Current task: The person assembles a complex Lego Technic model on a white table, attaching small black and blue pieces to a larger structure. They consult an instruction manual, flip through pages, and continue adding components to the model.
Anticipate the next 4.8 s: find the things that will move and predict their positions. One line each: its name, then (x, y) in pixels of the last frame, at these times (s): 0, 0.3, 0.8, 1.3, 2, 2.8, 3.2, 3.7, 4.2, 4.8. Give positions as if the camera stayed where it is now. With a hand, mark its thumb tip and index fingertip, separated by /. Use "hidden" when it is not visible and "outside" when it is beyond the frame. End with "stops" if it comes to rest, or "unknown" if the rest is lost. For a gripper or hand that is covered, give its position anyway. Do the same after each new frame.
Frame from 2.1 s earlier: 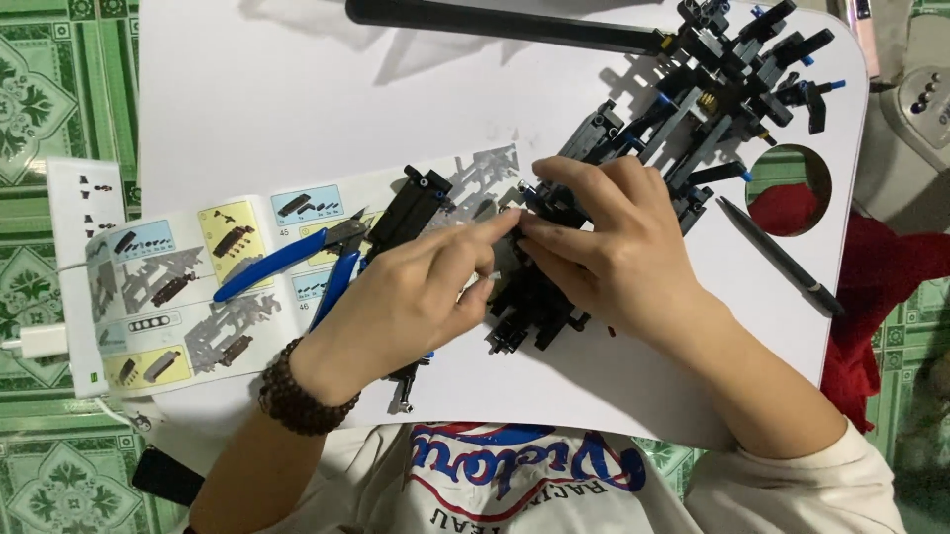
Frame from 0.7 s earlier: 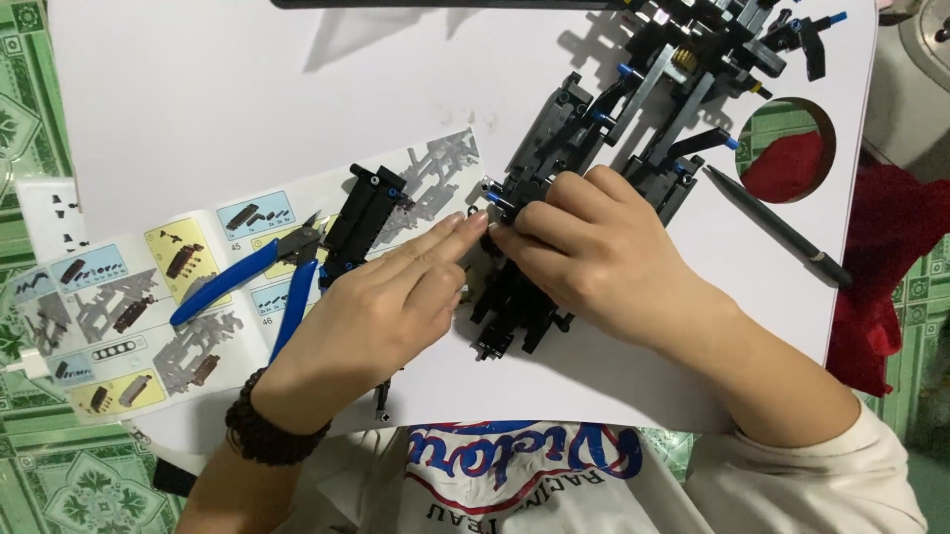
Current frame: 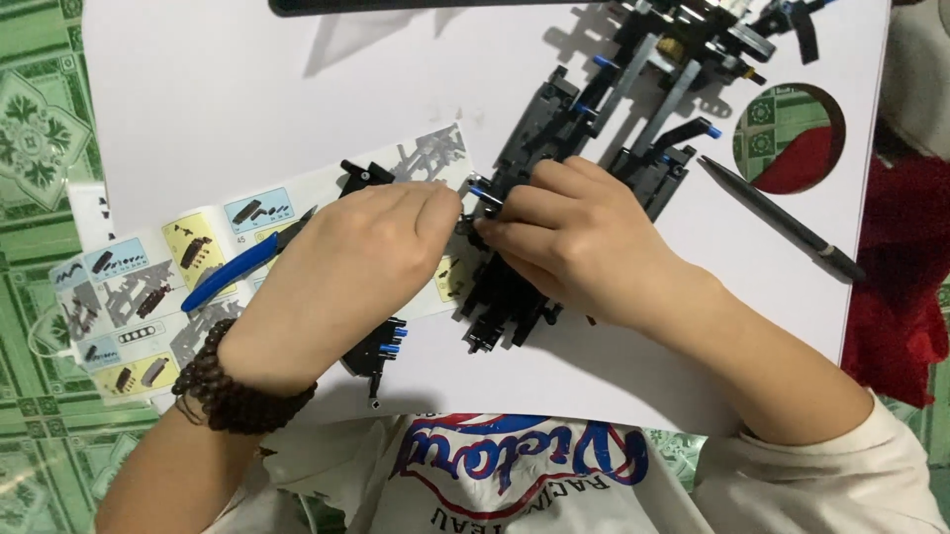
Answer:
black Lego Technic chassis: (609, 141) (615, 144) (611, 149) (613, 150) (614, 154) (625, 164) (627, 176) (621, 174) (629, 174) (630, 176)
left hand: (421, 227)/(430, 211) (430, 233)/(429, 233) (434, 224)/(433, 215) (453, 216)/(466, 211) (466, 209)/(475, 190) (475, 243)/(483, 214) (488, 268)/(500, 237) (483, 282)/(499, 246) (484, 286)/(490, 257) (484, 285)/(492, 253)
right hand: (497, 235)/(494, 233) (506, 246)/(503, 241) (497, 243)/(489, 229) (501, 245)/(493, 231) (800, 73)/(790, 66) (805, 27)/(802, 19) (798, 32)/(812, 1) (652, 354)/(613, 292) (670, 337)/(656, 307) (655, 339)/(653, 307)

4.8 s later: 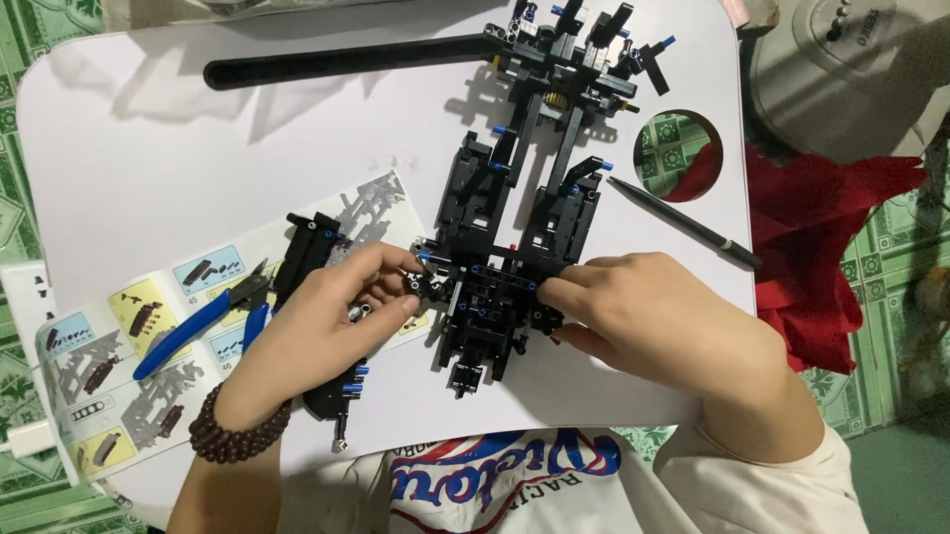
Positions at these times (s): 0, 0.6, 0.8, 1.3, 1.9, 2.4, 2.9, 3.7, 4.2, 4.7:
black Lego Technic chassis: (528, 193) (526, 196) (529, 195) (527, 199) (527, 196) (527, 197) (451, 216) (462, 211) (486, 199) (314, 277)
instruction manual: (200, 334) (200, 334) (200, 334) (200, 334) (200, 334) (200, 334) (200, 334) (200, 334) (189, 341) (149, 364)
left hand: (410, 307)/(417, 276) (411, 317)/(409, 294) (414, 328)/(402, 316) (413, 318)/(402, 300) (412, 295)/(422, 263) (428, 300)/(437, 252) (417, 295)/(415, 267) (111, 358)/(56, 334) (184, 395)/(106, 374) (212, 391)/(125, 369)
right hand: (574, 337)/(567, 308) (572, 340)/(575, 310) (574, 335)/(552, 302) (576, 341)/(573, 307) (562, 339)/(584, 306) (561, 337)/(563, 298) (566, 333)/(560, 288) (591, 292)/(589, 259) (622, 281)/(610, 244) (524, 354)/(517, 326)

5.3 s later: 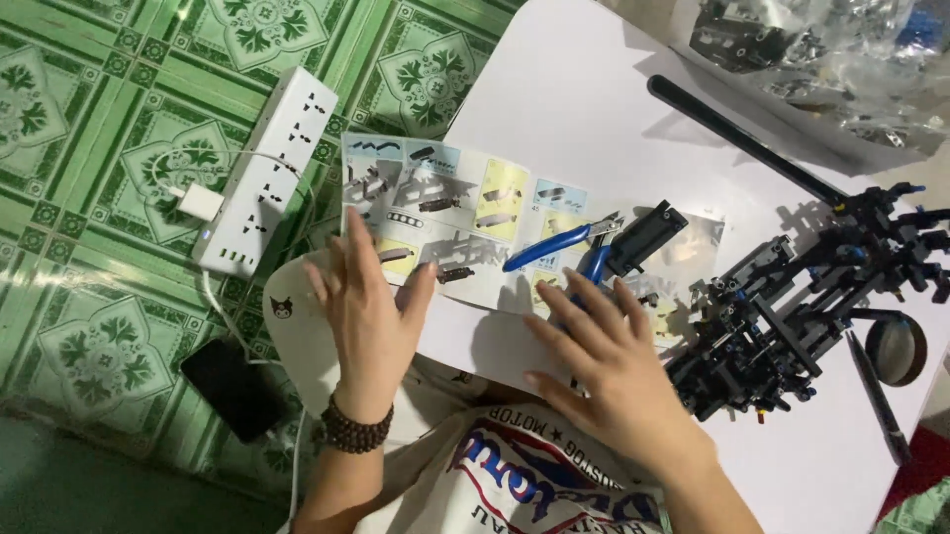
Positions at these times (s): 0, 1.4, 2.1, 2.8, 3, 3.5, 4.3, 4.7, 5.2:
instruction manual: (522, 242) (522, 242) (513, 236) (545, 231) (524, 229) (517, 245) (528, 239) (532, 240) (511, 241)
left hand: (437, 264)/(351, 210) (619, 385)/(644, 375) (323, 231)/(286, 159) (514, 289)/(519, 321) (473, 291)/(507, 281) (370, 278)/(382, 272) (454, 286)/(466, 310) (439, 286)/(456, 304) (295, 259)/(279, 228)
right hand: (522, 381)/(524, 313) (552, 311)/(556, 207) (604, 340)/(594, 301) (540, 318)/(585, 233) (628, 301)/(691, 238) (578, 347)/(589, 292) (466, 318)/(497, 302) (492, 309)/(491, 304) (700, 339)/(715, 321)

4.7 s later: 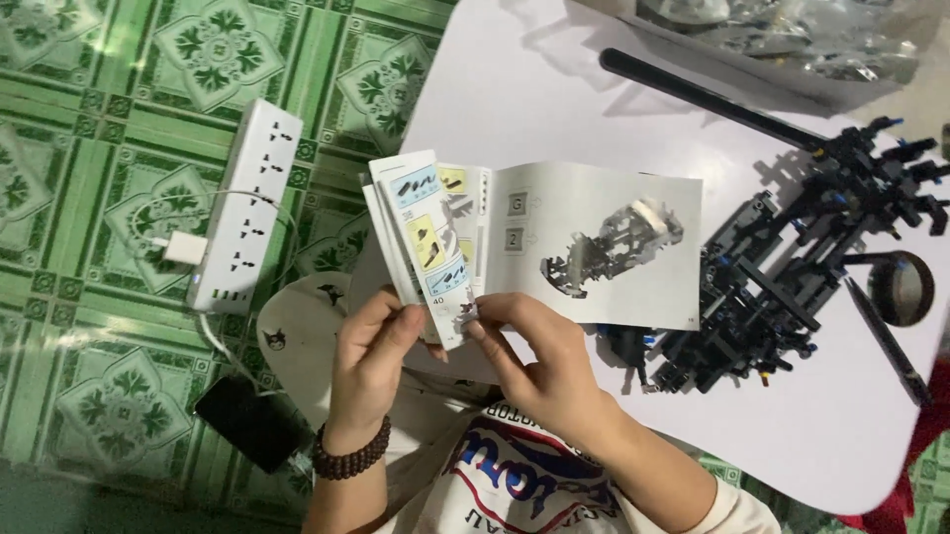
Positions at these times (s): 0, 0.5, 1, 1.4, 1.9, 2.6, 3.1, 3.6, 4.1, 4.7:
instruction manual: (502, 245) (477, 246) (490, 249) (480, 253) (484, 253) (484, 253) (485, 254) (468, 254) stops
left hand: (413, 309)/(434, 324) (263, 302)/(240, 274) (609, 365)/(593, 287) (386, 287)/(313, 253) (362, 295)/(328, 259) (366, 293)/(328, 253) (363, 293)/(330, 257) (629, 395)/(665, 355) (424, 326)/(406, 299) (340, 303)/(293, 260)
right hand: (471, 323)/(469, 319) (688, 315)/(700, 294) (760, 310)/(749, 274) (699, 326)/(726, 287) (686, 336)/(705, 298) (680, 339)/(702, 302) (680, 338)/(702, 301) (703, 340)/(684, 315) (675, 331)/(682, 333) (684, 320)/(685, 334)

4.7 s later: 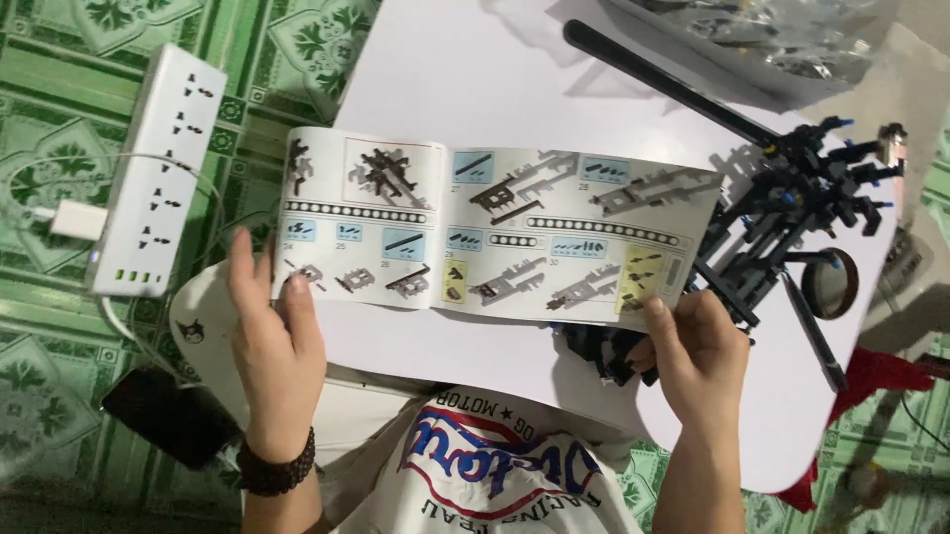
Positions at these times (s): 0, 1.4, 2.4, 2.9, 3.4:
left hand: (297, 281)/(240, 232) (521, 340)/(503, 262) (335, 274)/(258, 231) (334, 277)/(247, 235) (334, 277)/(250, 238)
right hand: (654, 301)/(654, 316) (644, 317)/(659, 292) (656, 307)/(668, 284) (656, 310)/(674, 263) (658, 313)/(675, 264)

